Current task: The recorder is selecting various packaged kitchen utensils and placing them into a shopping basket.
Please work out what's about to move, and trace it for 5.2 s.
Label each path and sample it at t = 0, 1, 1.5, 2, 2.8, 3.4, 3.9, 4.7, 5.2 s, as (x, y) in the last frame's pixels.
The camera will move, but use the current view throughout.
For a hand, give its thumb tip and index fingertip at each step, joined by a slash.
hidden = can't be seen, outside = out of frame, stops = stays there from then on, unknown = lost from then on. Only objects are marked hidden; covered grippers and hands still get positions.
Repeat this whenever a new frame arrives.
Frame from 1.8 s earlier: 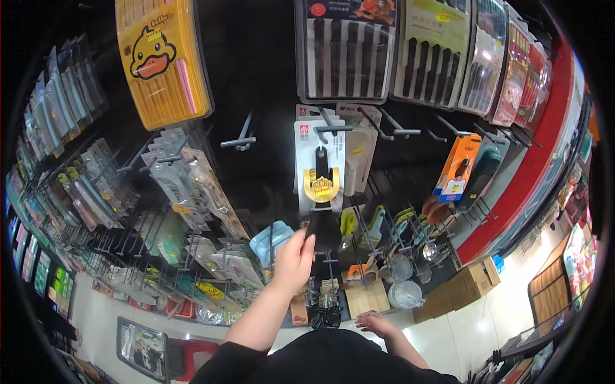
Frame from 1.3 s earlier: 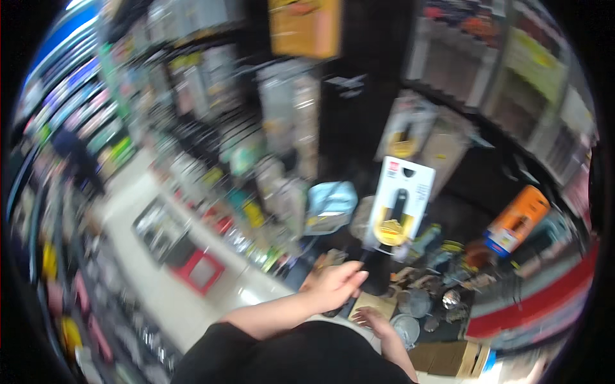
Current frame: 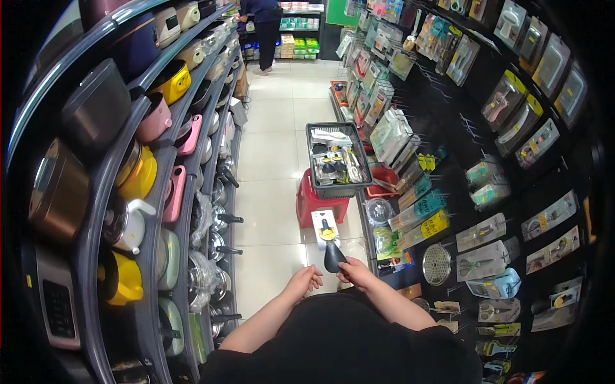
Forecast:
black rice paddle on white card: (329, 237) (320, 162) stops
black rice paddle on white card: (561, 300) (561, 300) (561, 300) (561, 300) (561, 300) (561, 300) (561, 300) (554, 319) (508, 325)
left hand: (311, 267)/(319, 275) (272, 198)/(276, 201) (276, 166)/(277, 171) (301, 189)/(299, 193) (384, 318)/(379, 321) (488, 316)/(490, 316) (531, 304)/(536, 292) (520, 325)/(515, 325) (471, 338)/(465, 340)
right hand: (338, 263)/(335, 265) (321, 174)/(320, 178) (326, 184)/(324, 189) (327, 245)/(323, 245) (333, 358)/(332, 353) (365, 371)/(365, 366) (426, 360)/(427, 355) (433, 365)/(432, 360) (429, 351)/(423, 349)

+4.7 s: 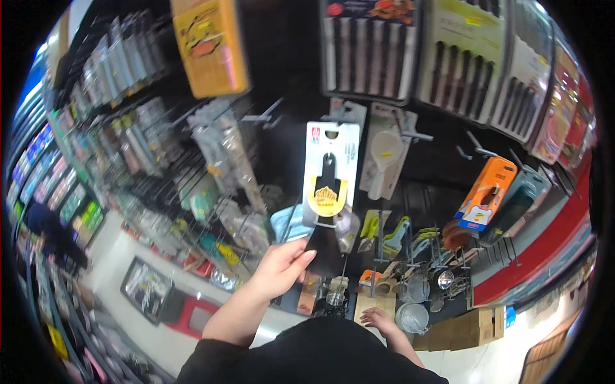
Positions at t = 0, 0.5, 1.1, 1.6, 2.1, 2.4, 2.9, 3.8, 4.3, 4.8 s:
black rice paddle on white card: (328, 197) (283, 281) (194, 343) (169, 329) (158, 284) stops
left hand: (311, 253)/(304, 262) (291, 317)/(292, 322) (217, 359)/(221, 363) (177, 368)/(184, 371) (148, 351)/(153, 354) (134, 340)/(138, 344) (129, 331)/(132, 334) (166, 346)/(168, 347) (212, 358)/(214, 354) (203, 329)/(209, 327)
right hand: (368, 313)/(362, 312) (340, 318)/(336, 321) (225, 353)/(226, 354) (188, 337)/(189, 338) (169, 294)/(170, 295) (168, 288)/(170, 290) (180, 298)/(180, 302) outside outside (293, 383)/(291, 381)

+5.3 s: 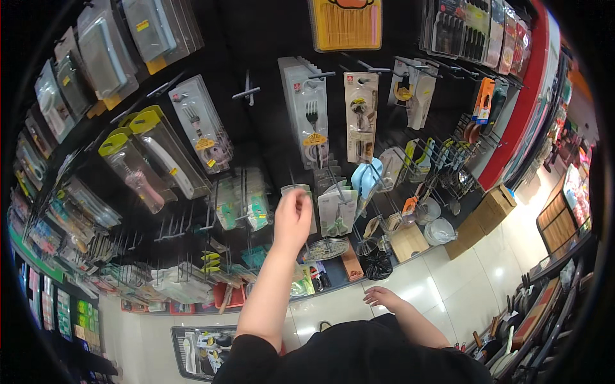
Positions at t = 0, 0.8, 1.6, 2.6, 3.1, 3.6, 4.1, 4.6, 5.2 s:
packaged steel fork: (312, 125) (319, 136) (281, 301) (224, 376) (217, 376) stops
left hand: (308, 203)/(303, 196) (326, 176)/(327, 176) (309, 318)/(311, 315) (243, 376)/(242, 371) (234, 380)/(237, 375) (240, 368)/(244, 366) (268, 335)/(273, 334) (298, 185)/(293, 178) (310, 171)/(311, 169)
right hand: (372, 292)/(366, 293) (384, 262)/(379, 265) (339, 282)/(340, 288) (246, 368)/(250, 369) (252, 340)/(255, 343) (283, 337)/(284, 341) (331, 319)/(328, 323) (384, 276)/(380, 281) (381, 277)/(377, 280)

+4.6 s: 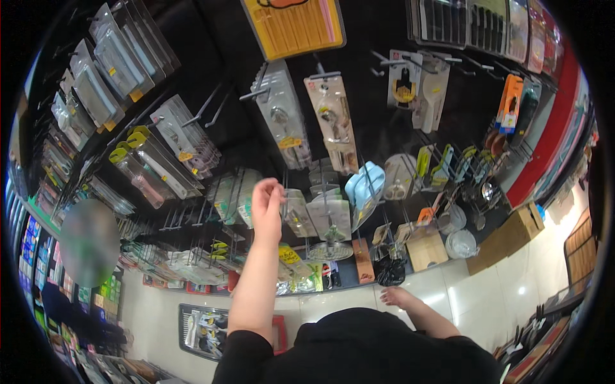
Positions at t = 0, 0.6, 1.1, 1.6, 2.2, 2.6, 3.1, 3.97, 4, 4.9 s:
packaged steel spoon: (285, 127) (292, 136) (286, 215) (237, 301) (222, 341) (224, 333) stops
left hand: (281, 192)/(278, 184) (296, 178)/(299, 175) (296, 267)/(298, 262) (256, 329)/(258, 325) (227, 356)/(230, 355) (219, 366)/(221, 364) (224, 355)/(226, 354) (284, 277)/(286, 273) (284, 262)/(285, 256) (305, 162)/(309, 162)
right hand: (386, 288)/(381, 292) (384, 288)/(380, 290) (359, 292)/(354, 295) (265, 316)/(262, 315) (227, 345)/(228, 345) (227, 338)/(228, 339) (237, 328)/(240, 332) (318, 298)/(314, 300) (323, 295)/(318, 298) (370, 267)/(360, 268)

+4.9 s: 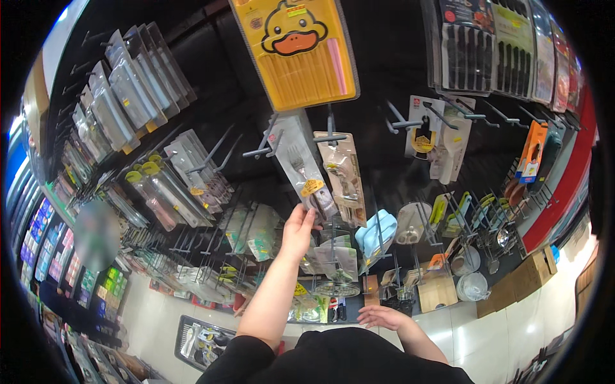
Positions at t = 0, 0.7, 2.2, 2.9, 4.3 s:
packaged steel fork: (306, 177) (289, 255) (201, 353) stops
left hand: (312, 210)/(316, 210) (284, 301)/(289, 298) (218, 370)/(222, 370) (220, 370)/(223, 371) (309, 199)/(305, 192)
right hand: (370, 312)/(360, 312) (326, 310)/(317, 313) (220, 355)/(222, 357) (231, 345)/(233, 350) (340, 316)/(331, 318)

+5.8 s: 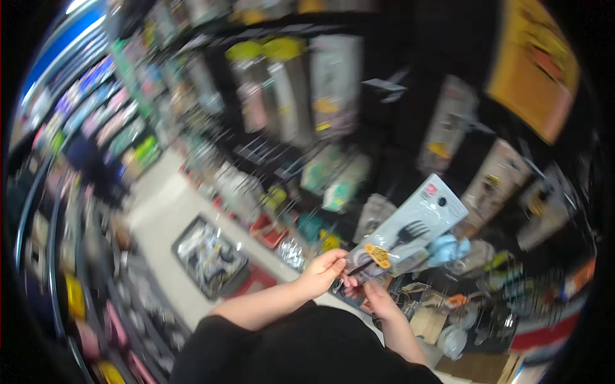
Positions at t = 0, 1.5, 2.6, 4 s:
packaged steel fork: (402, 238) (198, 272) hidden hidden
packaged steel spoon: (445, 132) (445, 132) (445, 132) (405, 194)
left hand: (341, 260)/(349, 258) (203, 287)/(214, 288) (370, 218)/(377, 213) (367, 235)/(371, 235)
right hand: (362, 284)/(350, 282) (240, 270)/(241, 273) (332, 299)/(326, 288) (371, 288)/(362, 285)

